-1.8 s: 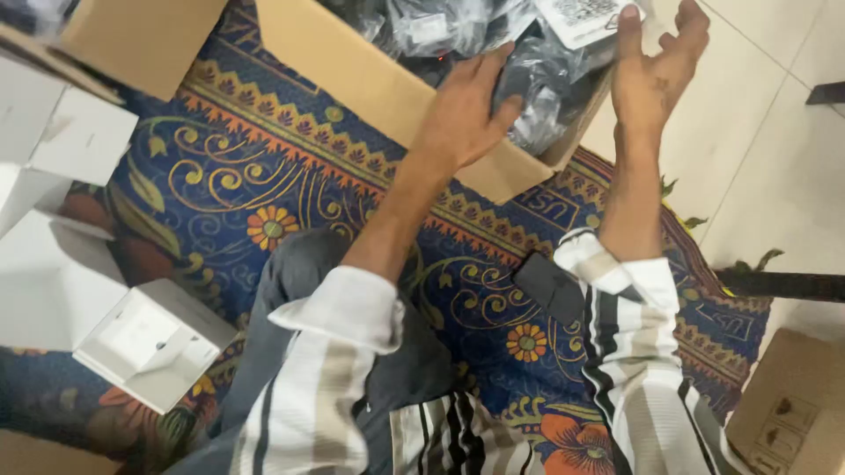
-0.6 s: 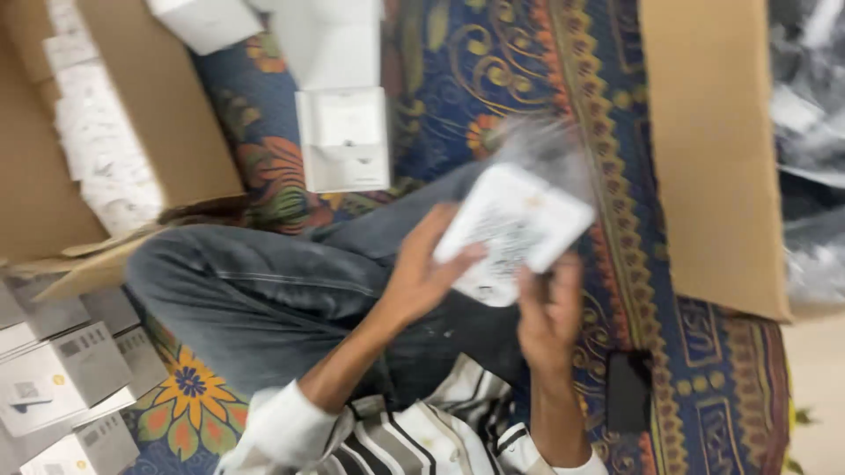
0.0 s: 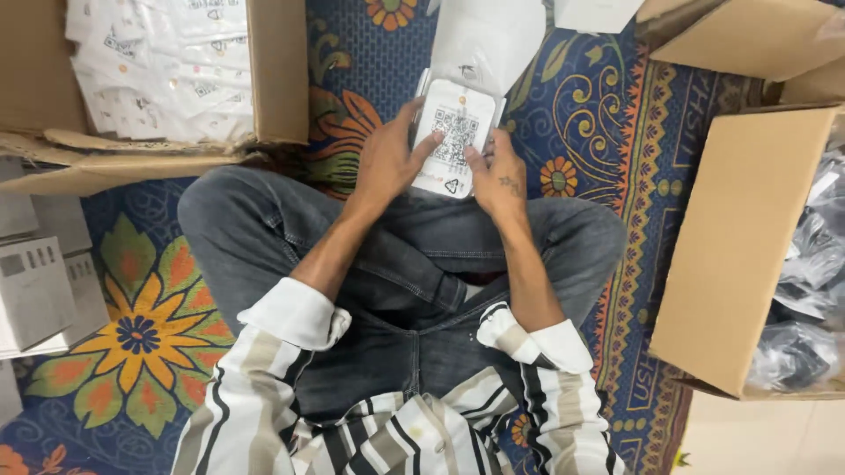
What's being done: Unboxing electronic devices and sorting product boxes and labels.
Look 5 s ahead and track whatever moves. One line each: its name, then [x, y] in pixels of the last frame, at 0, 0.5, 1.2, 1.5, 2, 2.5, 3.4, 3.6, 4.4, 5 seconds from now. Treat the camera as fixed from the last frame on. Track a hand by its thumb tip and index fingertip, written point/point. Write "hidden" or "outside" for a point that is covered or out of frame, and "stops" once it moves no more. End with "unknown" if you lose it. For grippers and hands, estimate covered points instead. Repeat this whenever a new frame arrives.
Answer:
white QR-code speaker device in plastic bag: [454, 137] [457, 124] [456, 128] [467, 150] [441, 224] [443, 232] [467, 111] [467, 115] [460, 96] [443, 121]
left hand: [438, 135]/[420, 98] [443, 129]/[428, 84] [446, 118]/[414, 67] [450, 157]/[438, 114] [424, 196]/[431, 169] [439, 224]/[422, 211] [448, 98]/[438, 78] [440, 104]/[436, 80] [435, 107]/[433, 72] [185, 9]/outside
right hand: [470, 150]/[482, 134] [467, 143]/[490, 110] [502, 104]/[506, 99] [494, 179]/[505, 171] [478, 218]/[475, 218] [483, 259]/[488, 229] [489, 116]/[508, 98] [491, 114]/[508, 97] [468, 108]/[486, 78] outside

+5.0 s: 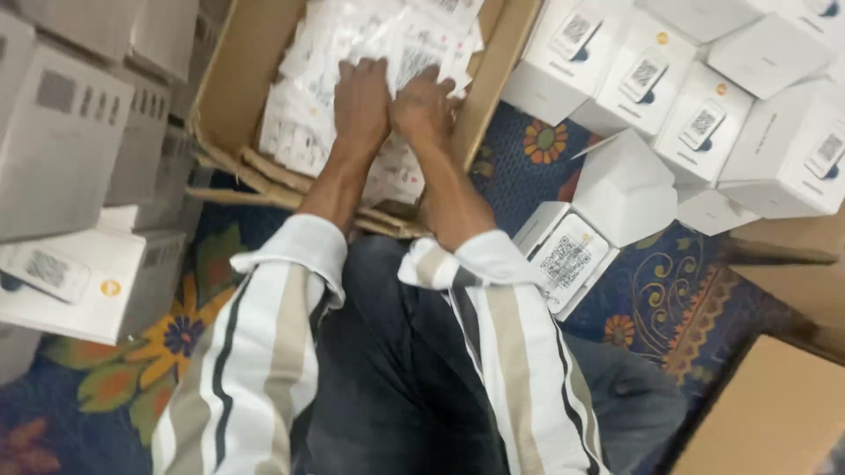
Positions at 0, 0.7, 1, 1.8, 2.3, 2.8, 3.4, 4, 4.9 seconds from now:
white product box with hinged lid: [561, 260] [561, 260] [561, 260] [561, 260] [561, 260] [561, 260] [572, 281] [573, 287] [570, 287]
QR-code label in clear sleeve: [417, 61] [388, 81] [413, 187] [579, 277] [568, 274] [563, 273] [546, 309] [542, 309] [537, 317]
left hand: [381, 88]/[382, 62] [378, 64]/[343, 28] [389, 176]/[373, 166] [563, 283]/[573, 251] [546, 283]/[554, 248] [569, 221]/[539, 179] [565, 277]/[578, 229] [534, 281]/[574, 256] [530, 284]/[555, 243]
right hand: [393, 84]/[427, 55] [421, 74]/[424, 61] [463, 199]/[485, 171] [583, 292]/[616, 279] [576, 291]/[609, 275] [643, 251]/[643, 239] [605, 304]/[645, 271] [602, 309]/[640, 278] [594, 311]/[634, 283]

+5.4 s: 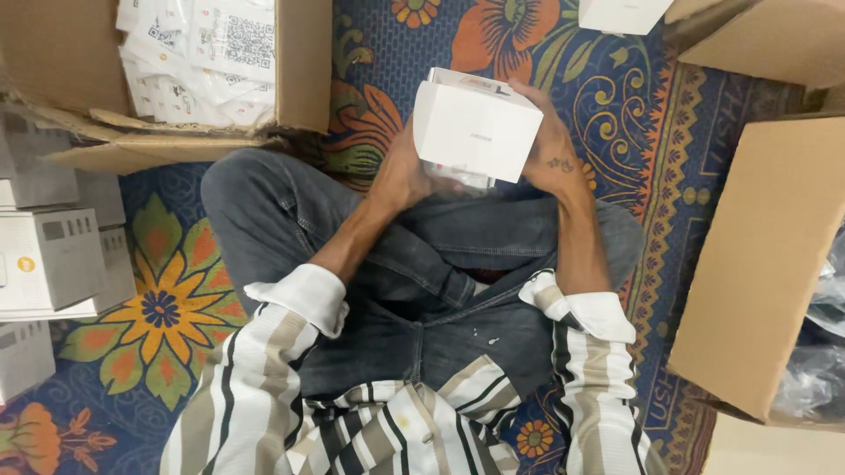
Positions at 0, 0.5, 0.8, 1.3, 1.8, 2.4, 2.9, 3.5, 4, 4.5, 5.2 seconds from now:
white product box with hinged lid: [471, 132] [480, 124] [475, 118] [465, 121] [461, 126] [470, 130] [457, 135] [450, 141] [445, 127] [455, 121] [457, 123]
QR-code label in clear sleeve: [457, 177] [462, 168] [455, 159] hidden hidden hidden hidden hidden hidden hidden hidden
left hand: [463, 192]/[443, 103] [457, 180]/[421, 99] [458, 166]/[423, 102] [439, 156]/[419, 102] [413, 110]/[404, 86] [415, 125]/[426, 120] [408, 149]/[403, 115] [401, 158]/[398, 136] [395, 146]/[391, 127] [410, 136]/[404, 118] [410, 140]/[406, 120]
right hand: [495, 150]/[517, 87] [501, 140]/[517, 83] [501, 127]/[517, 74] [492, 157]/[510, 91] [511, 195]/[505, 112] [499, 146]/[517, 125] [486, 173]/[517, 108] [486, 176]/[509, 122] [487, 147]/[500, 89] [511, 126]/[509, 86] [501, 146]/[511, 103]

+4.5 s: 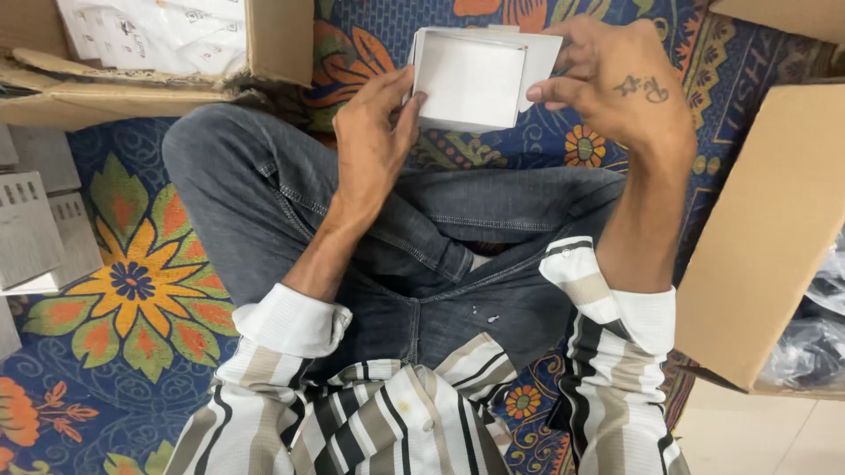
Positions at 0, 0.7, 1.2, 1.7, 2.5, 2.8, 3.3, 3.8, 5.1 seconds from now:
white product box with hinged lid: [471, 79] [481, 83] [483, 91] [487, 100] [543, 23] outside outside hidden outside
white product box with hinged lid: [26, 224] [26, 224] [26, 224] [26, 224] [26, 224] [26, 224] [26, 224] [26, 224] [359, 135]
left hand: [417, 97]/[411, 74] [418, 101]/[414, 77] [417, 116]/[408, 96] [447, 134]/[463, 84] [481, 65]/outside outside outside [281, 205]/[256, 156] [211, 240]/[93, 109]
right hand: [538, 88]/[539, 38] [525, 112]/[540, 59] [526, 118]/[544, 67] [477, 152]/[515, 91] [501, 124]/[550, 26] outside outside [335, 162]/[343, 96] [364, 239]/[372, 159]

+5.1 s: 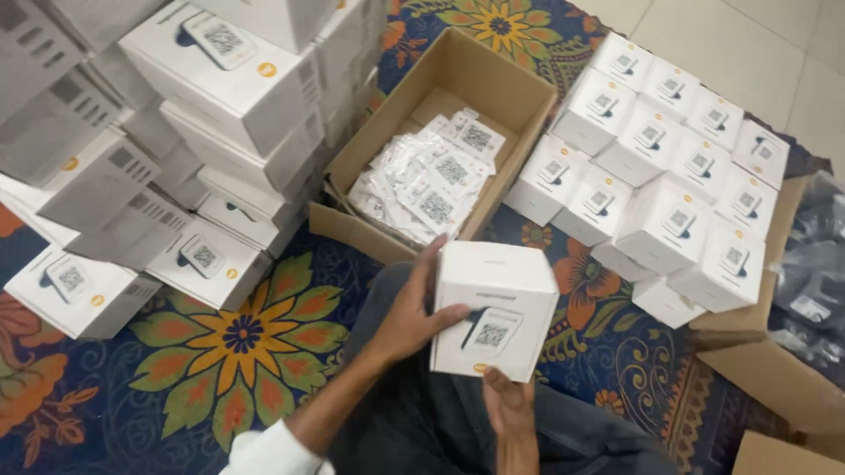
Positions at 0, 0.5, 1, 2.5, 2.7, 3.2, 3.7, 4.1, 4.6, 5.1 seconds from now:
white product box with hinged lid: [492, 311] [537, 325] [550, 328] [531, 330] [534, 337] [564, 337] [552, 332] [550, 323] [540, 319] [532, 314]
left hand: [463, 310]/[438, 239] [539, 338]/[555, 284] [546, 330]/[558, 279] [499, 352]/[554, 311] [507, 343]/[553, 309] [534, 338]/[555, 302] [536, 342]/[555, 280] [537, 306]/[542, 273] [529, 282]/[535, 264] [533, 286]/[528, 258]
right hand: [483, 369]/[499, 327] [562, 344]/[596, 317] [579, 341]/[614, 329] [496, 360]/[518, 329] [512, 344]/[517, 331] [553, 385]/[568, 365] [560, 360]/[585, 346] [601, 354]/[624, 332] [570, 327]/[580, 313] [547, 328]/[577, 311]

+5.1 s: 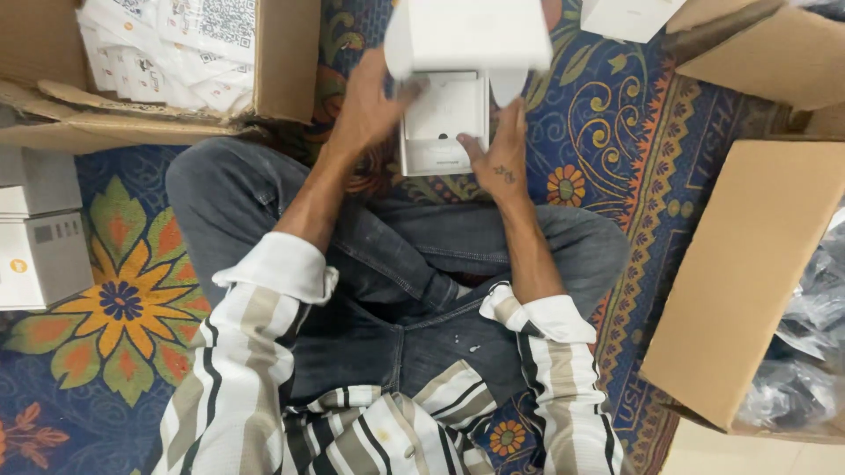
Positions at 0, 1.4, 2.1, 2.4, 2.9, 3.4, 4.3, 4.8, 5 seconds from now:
white QR-code speaker device in plastic bag: hidden hidden [799, 401] [799, 401] [807, 401] [547, 352] [431, 263] [418, 281] [433, 273]
left hand: [420, 88]/[401, 42] [447, 102]/[435, 48] [456, 88]/[445, 85] [807, 354]/[841, 337] [779, 389]/[817, 370] [517, 318]/[519, 297] [400, 258]/[399, 238] [419, 233]/[413, 209] [421, 233]/[421, 211]
right hand: [463, 138]/[494, 96] [449, 151]/[444, 111] [795, 410]/outside [795, 400]/outside [815, 388]/[840, 421] [637, 431]/[633, 366] [445, 288]/[438, 260] [455, 259]/[454, 248] [479, 241]/[480, 221]

